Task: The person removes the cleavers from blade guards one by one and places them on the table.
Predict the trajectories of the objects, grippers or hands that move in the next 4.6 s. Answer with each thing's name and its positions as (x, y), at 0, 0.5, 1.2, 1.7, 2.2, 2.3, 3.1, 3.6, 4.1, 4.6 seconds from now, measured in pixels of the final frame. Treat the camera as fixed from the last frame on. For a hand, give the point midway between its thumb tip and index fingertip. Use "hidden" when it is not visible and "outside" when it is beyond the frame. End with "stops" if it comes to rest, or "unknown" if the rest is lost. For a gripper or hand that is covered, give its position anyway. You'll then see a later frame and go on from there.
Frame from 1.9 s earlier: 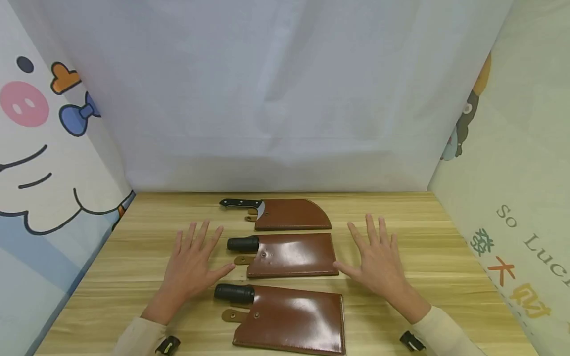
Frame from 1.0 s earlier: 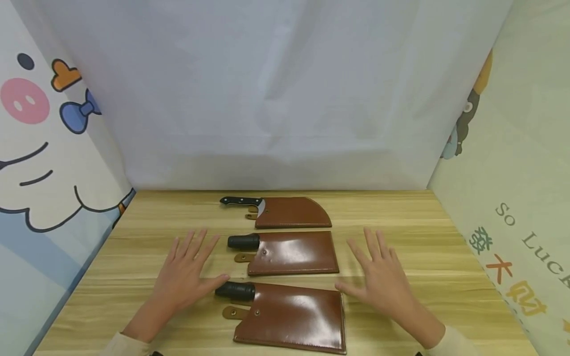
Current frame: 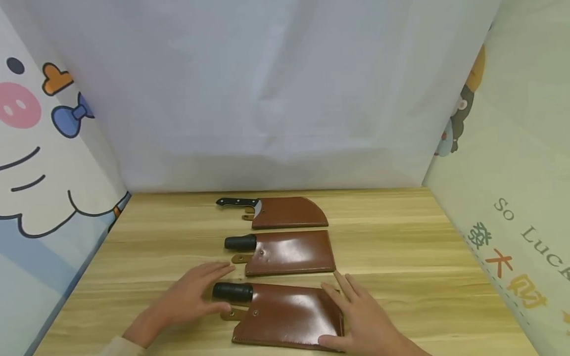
large black cleaver: (235, 292) (235, 292) (236, 292) (235, 293) (236, 285) (235, 282) (234, 280) stops
large brown leather blade guard: (290, 316) (290, 316) (291, 317) (291, 317) (292, 307) (292, 304) (292, 299) stops
right hand: (314, 302) (310, 311) (314, 312) (316, 311) (320, 300) (320, 297) (322, 291) (320, 292) (322, 291) (325, 292)

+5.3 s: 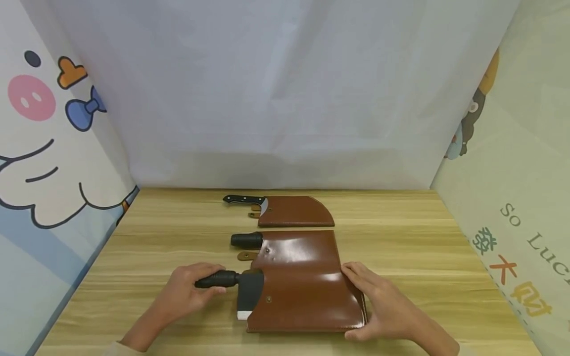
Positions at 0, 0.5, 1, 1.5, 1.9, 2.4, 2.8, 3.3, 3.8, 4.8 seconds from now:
large black cleaver: (242, 285) (241, 286) (239, 288) (236, 286) (233, 286) (231, 285) (225, 285) (218, 281) (212, 292) (217, 305)
large brown leather blade guard: (307, 299) (310, 300) (317, 300) (323, 298) (327, 297) (332, 296) (339, 295) (349, 296) (353, 301) (349, 312)
left hand: (227, 273) (223, 272) (217, 271) (212, 269) (208, 269) (204, 268) (196, 268) (185, 265) (180, 275) (188, 286)
right hand: (336, 292) (339, 292) (344, 291) (351, 290) (354, 289) (359, 290) (366, 290) (376, 291) (379, 296) (372, 302)

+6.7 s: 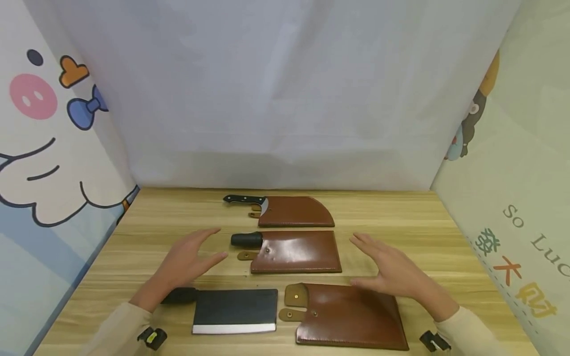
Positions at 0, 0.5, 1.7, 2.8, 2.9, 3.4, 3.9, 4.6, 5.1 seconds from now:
left hand: (224, 237) (247, 228) (254, 236) (252, 233) (252, 233) (250, 228) (253, 235) (248, 234) (248, 236)
right hand: (342, 254) (319, 239) (307, 249) (310, 245) (310, 244) (311, 238) (313, 244) (317, 246) (319, 247)

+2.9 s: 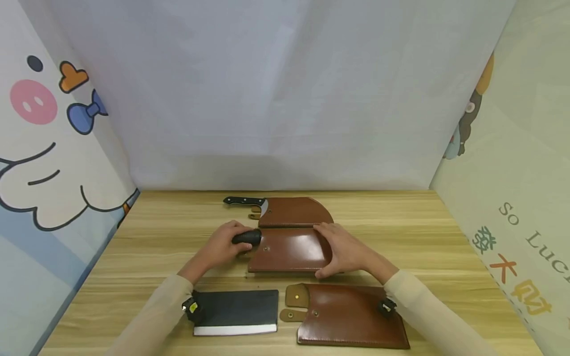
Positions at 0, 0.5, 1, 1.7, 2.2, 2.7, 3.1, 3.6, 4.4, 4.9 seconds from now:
medium brown leather blade guard: (293, 250) (292, 244) (294, 249) (296, 252) (299, 253) (301, 255) (306, 253) (311, 251) (318, 252) (322, 251)
left hand: (252, 234) (250, 230) (253, 236) (248, 236) (248, 237) (247, 238) (244, 236) (239, 235) (230, 235) (226, 234)
right hand: (310, 244) (311, 239) (313, 244) (317, 246) (319, 248) (322, 248) (325, 247) (329, 246) (335, 246) unknown

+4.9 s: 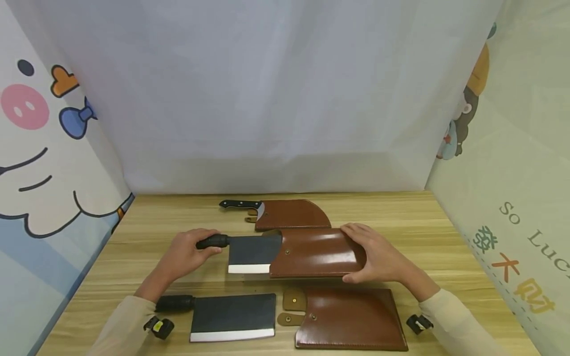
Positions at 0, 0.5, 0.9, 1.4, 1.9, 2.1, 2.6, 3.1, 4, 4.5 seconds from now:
medium black cleaver: (242, 249) (240, 249) (238, 250) (235, 249) (233, 247) (230, 246) (223, 250) (225, 258) (227, 264) (227, 265)
medium brown leather blade guard: (320, 253) (324, 252) (327, 252) (330, 252) (337, 247) (341, 246) (349, 247) (345, 253) (342, 256) (339, 259)
left hand: (222, 238) (218, 238) (214, 238) (210, 238) (205, 237) (202, 236) (194, 239) (197, 245) (200, 251) (201, 253)

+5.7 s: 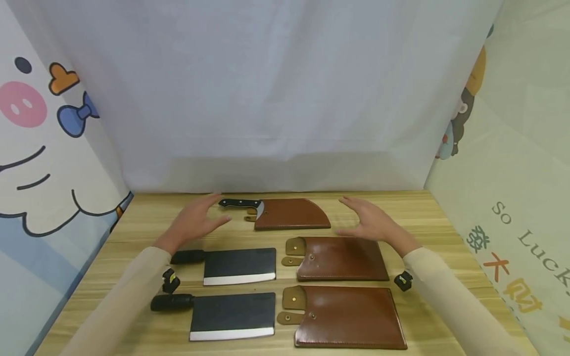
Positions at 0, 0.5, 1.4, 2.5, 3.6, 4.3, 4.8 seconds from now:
small cleaver with riveted handle: (243, 203) (243, 203) (245, 204) (247, 202) (245, 215) (241, 224) (242, 225)
curved brown leather blade guard: (291, 214) (291, 214) (290, 213) (294, 212) (299, 225) (297, 234) (296, 239)
left hand: (227, 205) (233, 201) (237, 201) (237, 201) (234, 213) (231, 222) (231, 223)
right hand: (332, 212) (315, 210) (303, 213) (311, 211) (318, 223) (316, 233) (316, 239)

